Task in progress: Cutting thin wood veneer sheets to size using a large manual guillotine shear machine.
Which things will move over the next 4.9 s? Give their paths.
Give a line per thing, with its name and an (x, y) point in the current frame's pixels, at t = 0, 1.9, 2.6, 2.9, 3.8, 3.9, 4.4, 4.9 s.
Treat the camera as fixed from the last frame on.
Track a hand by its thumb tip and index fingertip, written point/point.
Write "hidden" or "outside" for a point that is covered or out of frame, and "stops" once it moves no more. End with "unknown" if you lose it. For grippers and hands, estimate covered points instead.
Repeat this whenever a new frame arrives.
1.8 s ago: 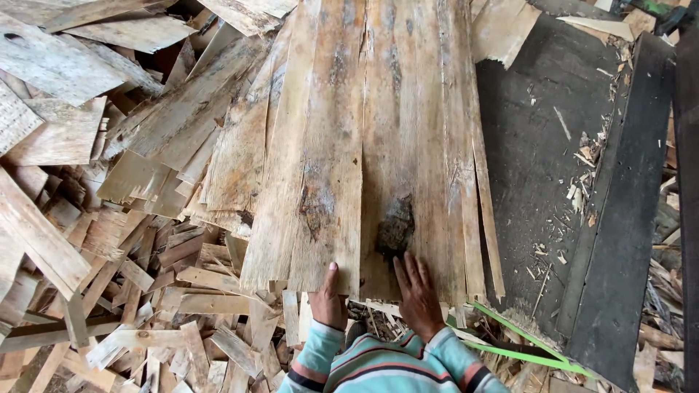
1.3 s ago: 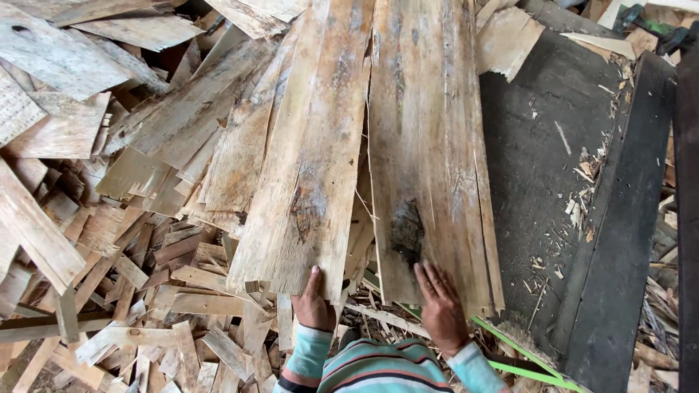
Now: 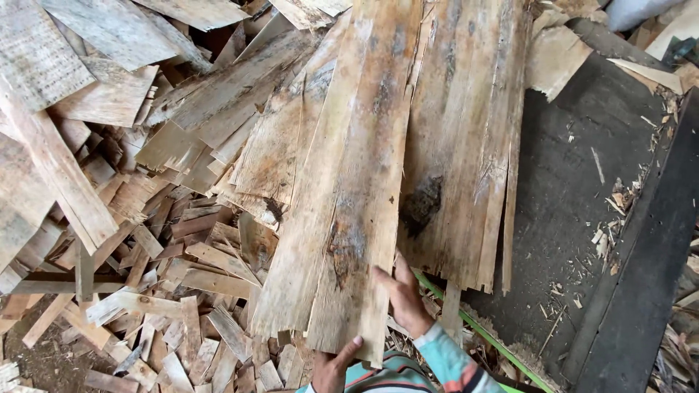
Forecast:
long narrow veneer strip: (352, 180) (353, 183) (526, 219) (561, 285) (570, 301) (564, 301) (573, 295) (589, 297)
left hand: (356, 339)/(342, 322) (346, 349)/(355, 344) unknown
right hand: (375, 267)/(393, 247) (374, 258)/(395, 232) (521, 321)/(536, 292) (538, 391)/(550, 376) outside outside outside outside

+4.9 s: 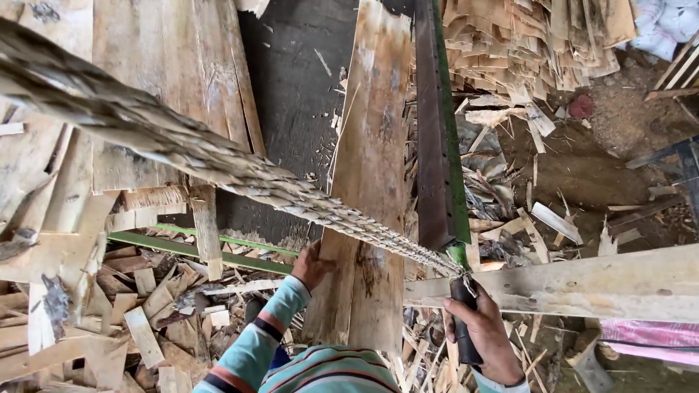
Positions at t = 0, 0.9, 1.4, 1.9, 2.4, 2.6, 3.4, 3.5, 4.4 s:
long narrow veneer strip: (369, 169) (370, 155) (377, 149) (375, 148) (368, 142) (369, 139) (363, 154) (368, 153) (369, 145)
green guillotine blade lever with black handle: (439, 126) (422, 130) (429, 134) (422, 143) (410, 143) (424, 141) (443, 139) stops
left hand: (335, 265)/(335, 244) (338, 244)/(340, 223) (345, 227)/(344, 212) (348, 207)/(347, 192) (331, 194)/(341, 193) (332, 202)/(338, 196) (306, 263)/(309, 251) (311, 261)/(316, 252) (309, 268)/(320, 265)
right hand: (446, 301)/(451, 291) (437, 288)/(443, 279) (425, 290)/(434, 282) (419, 298)/(427, 288) (391, 305)/(403, 294) (419, 300)/(427, 300) (372, 288)/(375, 280) (369, 283)/(377, 276) (374, 299)/(383, 284)

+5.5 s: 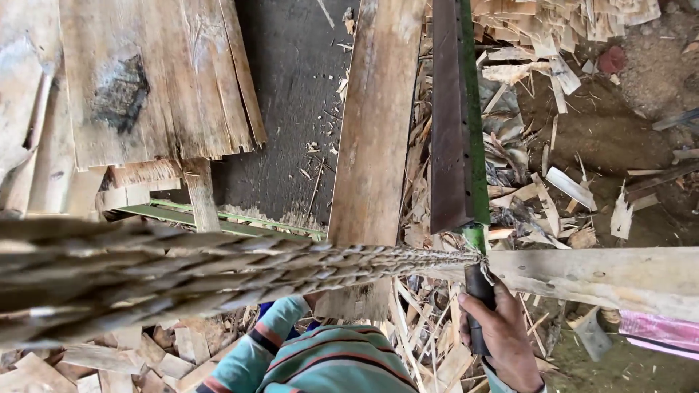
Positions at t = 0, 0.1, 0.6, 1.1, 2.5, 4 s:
long narrow veneer strip: (376, 136) (372, 139) (379, 130) (387, 119) (376, 113) (355, 174)
green guillotine blade lever with black handle: (458, 109) (452, 111) (447, 114) (448, 119) (462, 119) (468, 160)
left hand: (330, 262)/(332, 245) (335, 258)/(336, 240) (348, 237)/(352, 221) (350, 227)/(348, 211) (336, 194)/(341, 186) (307, 246)/(320, 240)
right hand: (460, 297)/(467, 288) (458, 294)/(465, 284) (444, 291)/(452, 283) (439, 301)/(454, 290) (441, 297)/(444, 291) (349, 300)/(348, 279)

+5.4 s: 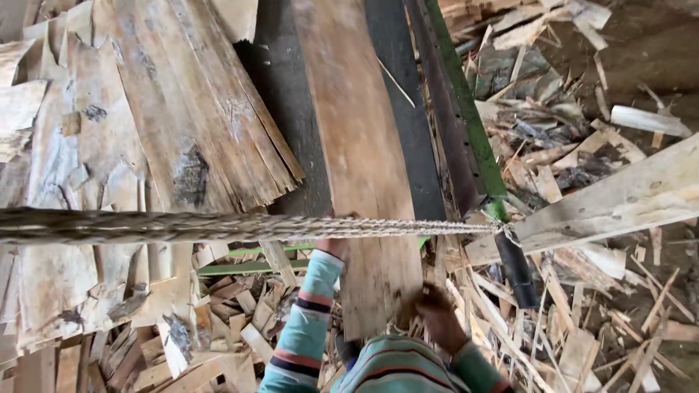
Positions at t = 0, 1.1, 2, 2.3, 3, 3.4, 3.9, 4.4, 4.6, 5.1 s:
long narrow veneer strip: (360, 147) (246, 168) (266, 171) (266, 165) (259, 161) (259, 161) (259, 161) (256, 181) (266, 195) (279, 183)
green guillotine blade lever with black handle: (457, 104) (450, 110) (450, 121) (448, 119) (454, 117) (428, 123) (427, 99) (436, 115) stops
left hand: (330, 212)/(343, 213) (320, 183)/(323, 189) (328, 187)/(330, 193) (329, 185)/(328, 190) (550, 266)/(557, 224) (486, 278)/(484, 264) (338, 210)/(338, 213) (323, 220)/(319, 224) (322, 246)/(320, 248) (336, 258)/(329, 255)
right hand: (420, 311)/(418, 290) (486, 253)/(489, 243) (478, 253)/(493, 238) (477, 252)/(490, 240) (527, 265)/(526, 246) (506, 269)/(512, 257) (468, 261)/(473, 260) (498, 248)/(481, 248) (456, 252)/(456, 243) (428, 237)/(429, 238)

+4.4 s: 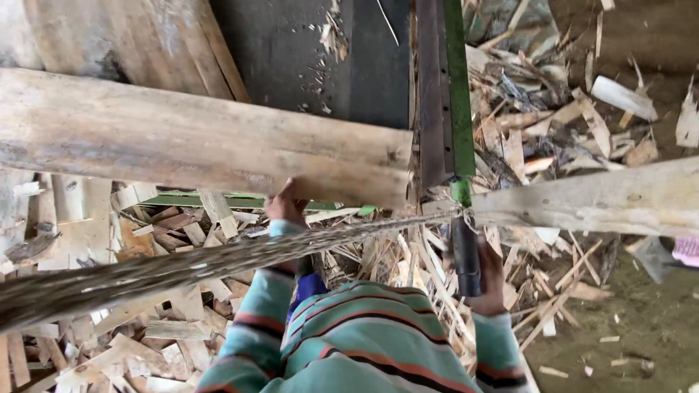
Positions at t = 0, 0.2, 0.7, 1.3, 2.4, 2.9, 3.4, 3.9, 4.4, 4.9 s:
long narrow veneer strip: (191, 140) (203, 162) (211, 158) (222, 157) (143, 218) outside outside hidden hidden hidden
left hand: (288, 179)/(285, 181) (285, 208)/(282, 209) (299, 223)/(292, 218) (290, 267)/(283, 252) (292, 240)/(287, 222) (271, 217)/(261, 205) (78, 192)/(79, 170) (95, 297)/(79, 292) (160, 233)/(163, 219) (167, 175)/(170, 170)
right hand: (473, 241)/(455, 235) (429, 232)/(430, 220) (402, 212)/(403, 212) (405, 212)/(405, 216) (409, 216)/(410, 215) unknown

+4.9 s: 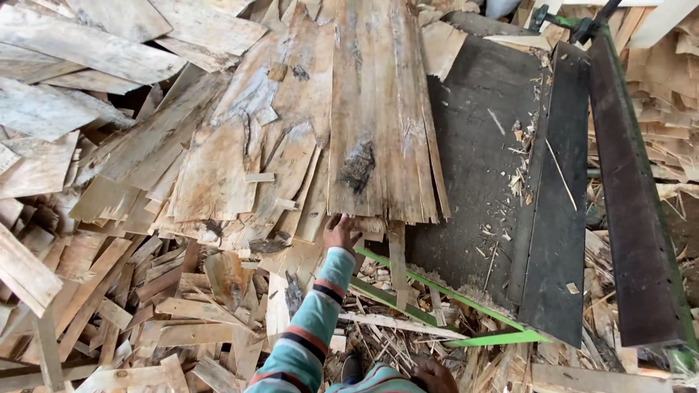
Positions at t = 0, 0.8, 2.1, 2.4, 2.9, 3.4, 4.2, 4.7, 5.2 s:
wide veneer sheet with dark knot: (380, 109) (388, 94) (376, 189) (385, 209) (412, 224) (466, 259) (428, 232) (420, 226) (451, 234)
left hand: (343, 214)/(339, 211) (346, 181)/(344, 184) (314, 318)/(318, 308) (320, 329)/(318, 329) (343, 344)/(340, 334) (397, 353)/(397, 337) (356, 338)/(357, 330) (340, 347)/(342, 344) (360, 343)/(358, 340)
right hand: (416, 366)/(413, 356) (432, 360)/(430, 350) (446, 315)/(449, 304) (443, 333)/(440, 320) (468, 343)/(473, 315) (410, 374)/(425, 312) (604, 297)/(595, 281) (470, 360)/(481, 343) (490, 359)/(486, 333)

